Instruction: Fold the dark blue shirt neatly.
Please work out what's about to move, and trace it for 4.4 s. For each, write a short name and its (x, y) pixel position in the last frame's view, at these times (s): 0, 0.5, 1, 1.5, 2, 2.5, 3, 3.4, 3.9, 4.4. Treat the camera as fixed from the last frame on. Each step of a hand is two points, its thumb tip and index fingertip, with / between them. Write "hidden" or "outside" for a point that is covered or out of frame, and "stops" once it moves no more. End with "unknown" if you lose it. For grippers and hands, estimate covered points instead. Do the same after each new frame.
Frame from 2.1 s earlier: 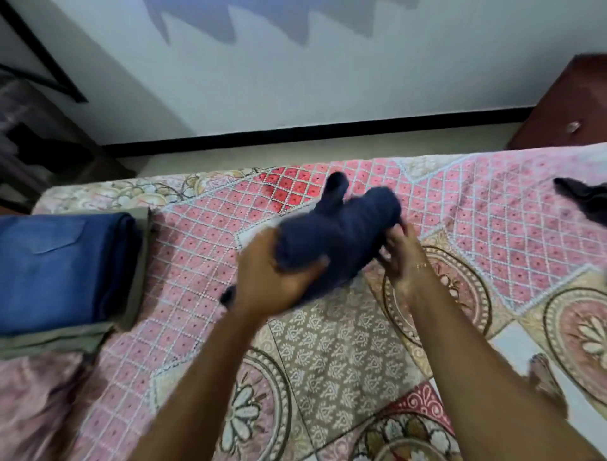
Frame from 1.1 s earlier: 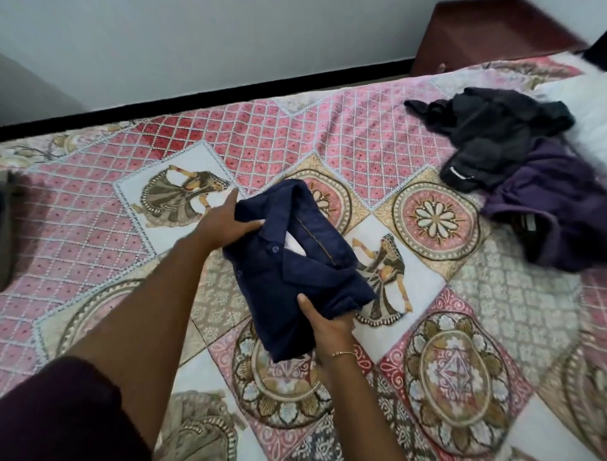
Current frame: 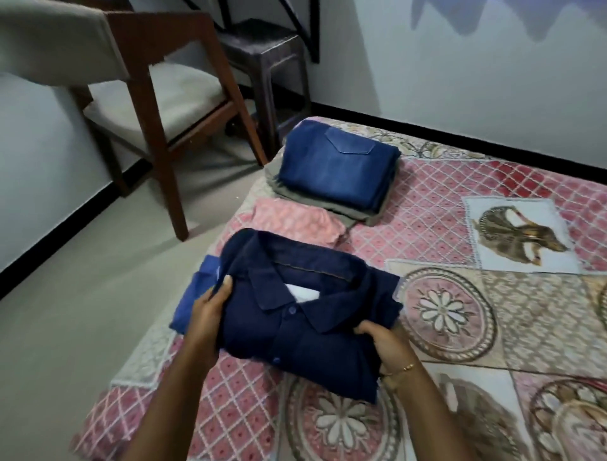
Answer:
dark navy blue collared shirt: (302, 312) (252, 309) (262, 303) (256, 303) (235, 305) (235, 305) (235, 305) (254, 301) (259, 300) (283, 318)
left hand: (225, 276)/(235, 276) (209, 271)/(202, 279) (220, 267)/(213, 270) (204, 268)/(188, 259) (251, 320)/(248, 269) (419, 315)/(411, 205) (200, 322)/(193, 299) (215, 282)/(204, 290) (214, 276)/(206, 295) (234, 279)/(238, 276)
right hand: (346, 328)/(345, 320) (293, 309)/(314, 301) (314, 311)/(335, 301) (304, 313)/(333, 305) (304, 368)/(344, 316) (471, 420)/(536, 331) (299, 362)/(316, 346) (284, 318)/(324, 329) (294, 308)/(295, 324) (336, 318)/(331, 308)

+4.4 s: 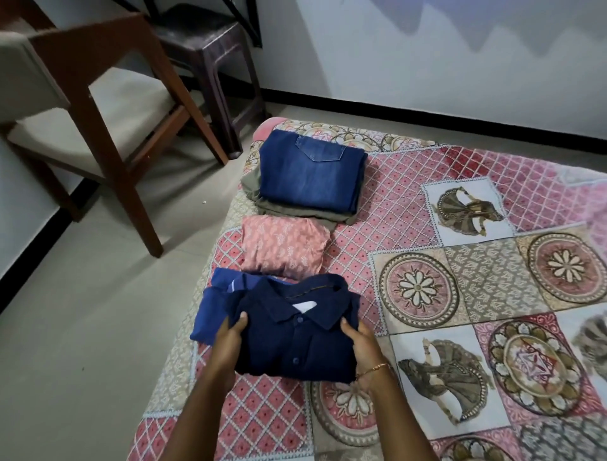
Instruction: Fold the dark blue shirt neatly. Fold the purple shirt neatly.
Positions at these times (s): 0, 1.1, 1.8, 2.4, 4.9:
dark navy blue collared shirt: (298, 328) (375, 271) (369, 274) stops
left hand: (250, 307)/(250, 301) (333, 262)/(320, 261) (514, 358)/(504, 316) unknown
right hand: (342, 319)/(336, 311) (421, 283)/(447, 289) (578, 408)/(581, 372) unknown

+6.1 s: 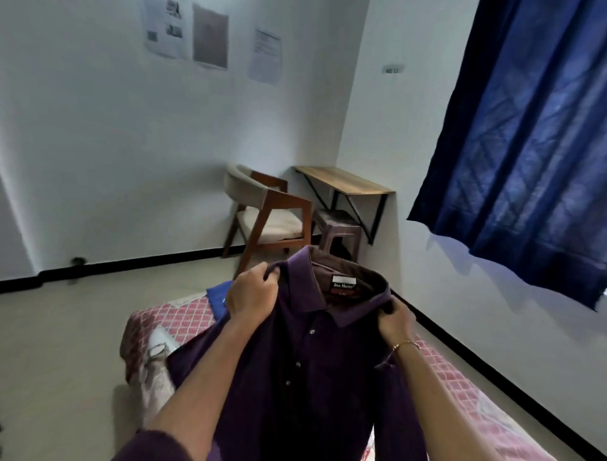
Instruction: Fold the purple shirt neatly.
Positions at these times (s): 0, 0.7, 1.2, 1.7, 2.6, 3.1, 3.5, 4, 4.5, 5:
purple collared shirt: (308, 375) outside outside outside outside outside (390, 444) (381, 455) (374, 458) outside
left hand: (273, 263)/(271, 271) outside outside outside outside/(443, 434) (259, 439)/(279, 428) (336, 357)/(327, 349) (345, 397)/(319, 396) (347, 394)/(321, 390) (345, 390)/(321, 380)
right hand: (380, 306)/(378, 300) (400, 407)/(378, 417) outside outside (515, 428)/(482, 431) (452, 420)/(441, 421) (459, 368)/(454, 370) (425, 415)/(425, 421) (428, 410)/(429, 414) (430, 410)/(431, 405)

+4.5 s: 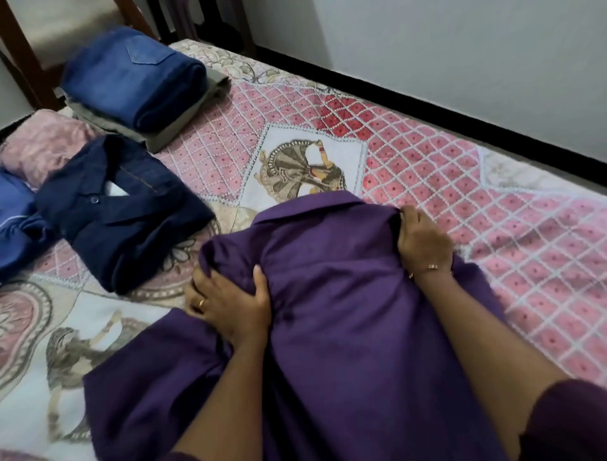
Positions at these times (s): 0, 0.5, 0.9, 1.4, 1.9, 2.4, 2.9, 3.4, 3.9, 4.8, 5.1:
purple collared shirt: (332, 342) (339, 333) (324, 337) (334, 362) (337, 460) outside outside outside outside outside outside
left hand: (256, 265)/(216, 276) (253, 260)/(209, 260) (266, 308)/(240, 293) outside outside unknown
right hand: (404, 219)/(407, 221) (408, 217)/(407, 207) (406, 314)/(422, 283) outside outside unknown

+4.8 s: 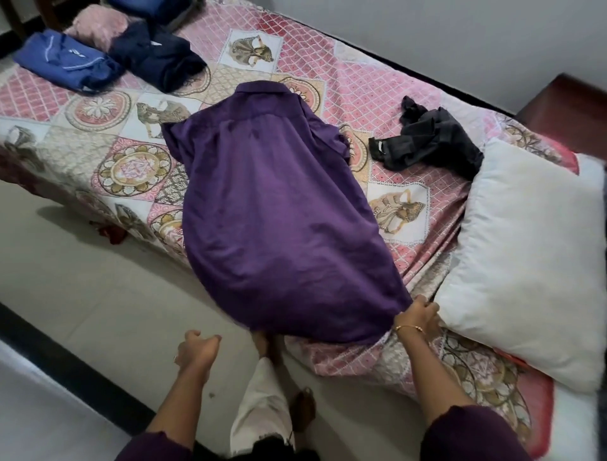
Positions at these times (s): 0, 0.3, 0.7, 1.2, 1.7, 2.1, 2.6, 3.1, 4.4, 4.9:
purple collared shirt: (280, 219) (278, 214) (278, 214) (269, 195) (272, 173) (299, 156) (304, 166) (297, 157) (273, 181) (267, 184)
left hand: (221, 337)/(203, 335) (260, 277)/(249, 275) (266, 212)/(257, 210) (304, 135)/(302, 135) (340, 146)/(338, 142) (378, 112)/(388, 92) (338, 99)/(343, 100) (348, 107)/(349, 123) (266, 132)/(271, 135) (289, 160)/(278, 158)
right hand: (402, 315)/(412, 306) (368, 276)/(373, 265) (334, 216)/(336, 212) (352, 161)/(355, 164) (338, 154)/(340, 148) (409, 110)/(410, 106) (408, 125)/(410, 129) (363, 97)/(360, 112) (360, 186)/(357, 188) (358, 214)/(361, 202)

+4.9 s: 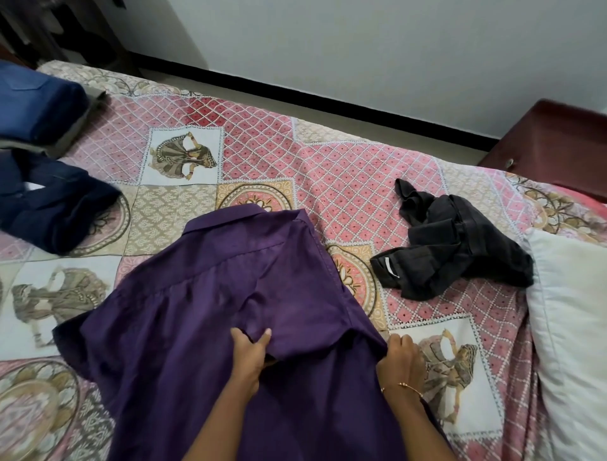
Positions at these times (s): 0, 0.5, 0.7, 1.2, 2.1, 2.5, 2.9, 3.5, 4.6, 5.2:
purple collared shirt: (242, 347) (245, 358) (247, 356) (261, 337) (263, 330) (251, 344) (258, 358) (256, 386) (247, 382) (243, 401)
left hand: (268, 327)/(251, 322) (253, 326)/(230, 328) (268, 304)/(248, 288) (314, 224)/(304, 230) (290, 247)/(275, 231) (255, 273)/(242, 269) (366, 344)/(350, 358) (336, 335)/(328, 332) (319, 337)/(307, 309) (342, 413)/(331, 419)
right hand: (389, 390)/(388, 368) (388, 372)/(395, 373) (385, 366)/(395, 368) (388, 369)/(390, 371) (392, 368)/(395, 373) (401, 385)/(408, 390) (418, 434)/(430, 437) outside outside outside

